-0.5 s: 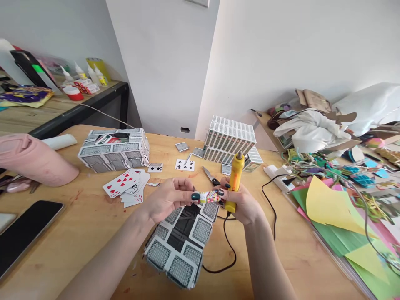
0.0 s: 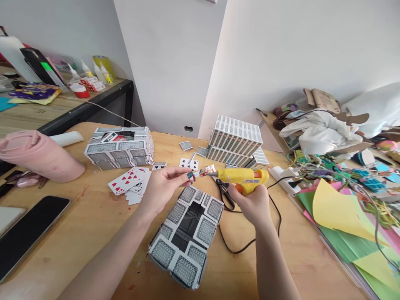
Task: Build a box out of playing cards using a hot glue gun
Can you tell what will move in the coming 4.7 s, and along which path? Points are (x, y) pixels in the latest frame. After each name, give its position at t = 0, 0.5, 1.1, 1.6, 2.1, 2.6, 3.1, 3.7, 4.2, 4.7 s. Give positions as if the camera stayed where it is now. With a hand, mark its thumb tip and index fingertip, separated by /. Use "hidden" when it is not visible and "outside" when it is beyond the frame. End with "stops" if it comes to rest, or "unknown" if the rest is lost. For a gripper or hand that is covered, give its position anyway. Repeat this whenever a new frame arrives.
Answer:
yellow hot glue gun: (247, 178) (239, 177) (244, 174) (243, 178) (234, 183) (235, 183) (237, 184) (246, 180) (265, 176) (259, 196)
colorful playing-card strip: (204, 172) (201, 172) (198, 171) (199, 168) (196, 172) (197, 172) (197, 173) (196, 171) (198, 174) (205, 185)
left hand: (192, 173)/(192, 171) (191, 175)/(187, 170) (188, 172)/(184, 167) (186, 173)/(182, 166) (187, 176)/(184, 169) (187, 177)/(185, 169) (184, 174)/(180, 166) (181, 171)/(175, 164) (180, 172)/(175, 167) (188, 179)/(185, 175)
right hand: (230, 185)/(236, 191) (232, 188)/(234, 196) (240, 185)/(235, 188) (237, 188)/(234, 185) (223, 190)/(225, 189) (229, 194)/(227, 190) (233, 194)/(230, 191) (240, 191)/(238, 191) (254, 186)/(258, 184) (256, 186)/(260, 188)

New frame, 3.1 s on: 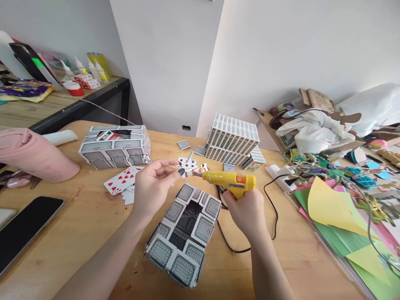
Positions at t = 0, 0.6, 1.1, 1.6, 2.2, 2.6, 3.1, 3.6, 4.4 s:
yellow hot glue gun: (234, 182) (243, 178) (262, 174) (256, 194) stops
colorful playing-card strip: (195, 171) (194, 169) (195, 172) (203, 183) (190, 193) (189, 205) (198, 200) (202, 201) (247, 208)
left hand: (181, 172)/(178, 164) (178, 169)/(173, 162) (177, 170)/(173, 165) (185, 177)/(182, 173) (177, 186)/(173, 181) (174, 199)/(167, 195) (180, 197)/(169, 193) (185, 199)/(173, 196) (196, 200)/(213, 198)
right hand: (230, 192)/(227, 189) (238, 189)/(235, 189) (251, 184)/(255, 182) (253, 185)/(257, 187) (221, 191)/(215, 187) (224, 199)/(220, 196) (206, 210)/(198, 209) (209, 205)/(207, 215) (255, 216)/(256, 221)

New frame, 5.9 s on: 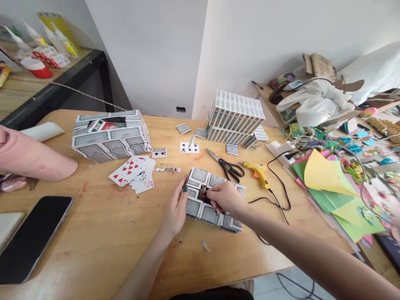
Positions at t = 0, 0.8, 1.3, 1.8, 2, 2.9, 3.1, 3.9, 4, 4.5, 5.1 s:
left hand: (186, 189)/(187, 178) (200, 207)/(206, 172) (190, 231)/(201, 183) (191, 225)/(203, 187) (190, 225)/(203, 188) (191, 225)/(203, 189) (190, 226)/(202, 189) (190, 225)/(202, 189) (191, 225)/(202, 189) (191, 224)/(198, 186) (191, 224)/(198, 182)
right hand: (209, 199)/(214, 206) (207, 197)/(210, 198) (207, 200)/(210, 200) (204, 198)/(206, 199) (203, 198)/(207, 198) (202, 199)/(203, 195) (199, 200)/(203, 196) (196, 197)/(201, 195) (196, 198)/(201, 195) (196, 187)/(205, 188) (196, 194)/(200, 193)

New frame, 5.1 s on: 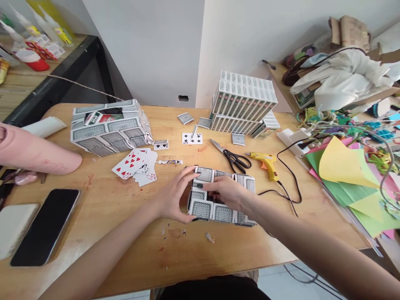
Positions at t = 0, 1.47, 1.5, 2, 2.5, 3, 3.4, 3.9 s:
left hand: (194, 217)/(200, 176) (194, 215)/(205, 184) (194, 215)/(206, 186) (197, 182)/(203, 165) (197, 178)/(197, 168) (199, 175)/(201, 171) stops
right hand: (197, 188)/(202, 187) (221, 193)/(219, 201) (225, 191)/(222, 199) (263, 181)/(260, 175) (236, 181)/(242, 160) (222, 183)/(215, 171) (220, 185)/(213, 172) (219, 184)/(210, 171)

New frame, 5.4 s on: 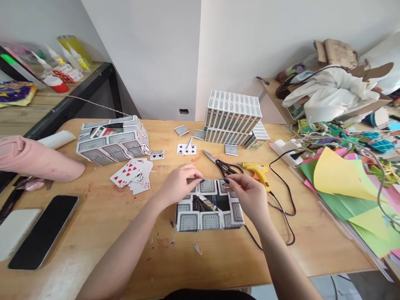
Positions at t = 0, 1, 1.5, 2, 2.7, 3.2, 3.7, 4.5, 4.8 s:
narrow playing-card strip: (208, 203) hidden hidden (244, 183) (211, 194) (202, 190) (200, 187) (200, 185) (210, 192)
left hand: (200, 180)/(202, 183) (195, 181)/(199, 179) (189, 179)/(194, 179) (206, 197)/(215, 181) (196, 200)/(187, 180) (191, 187)/(192, 180) (193, 184)/(195, 178) (196, 181)/(197, 176) (197, 180)/(198, 171)
right hand: (229, 180)/(227, 181) (207, 205)/(204, 209) unknown

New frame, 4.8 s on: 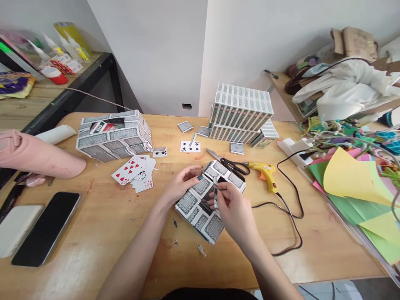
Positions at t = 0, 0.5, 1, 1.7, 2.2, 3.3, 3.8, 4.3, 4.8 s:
left hand: (202, 179)/(202, 170) (200, 181)/(204, 177) (201, 186)/(202, 179) (201, 187)/(202, 178) (191, 202)/(202, 178) (192, 203)/(201, 180) (204, 185)/(208, 184) (210, 183)/(209, 187) (209, 181)/(214, 180)
right hand: (215, 191)/(214, 191) (226, 200)/(223, 208) (210, 194)/(210, 201) (200, 199)/(203, 201) (197, 200)/(203, 201) (199, 202)/(204, 203) (199, 204)/(205, 205) (201, 204)/(202, 204) (214, 202)/(221, 204)

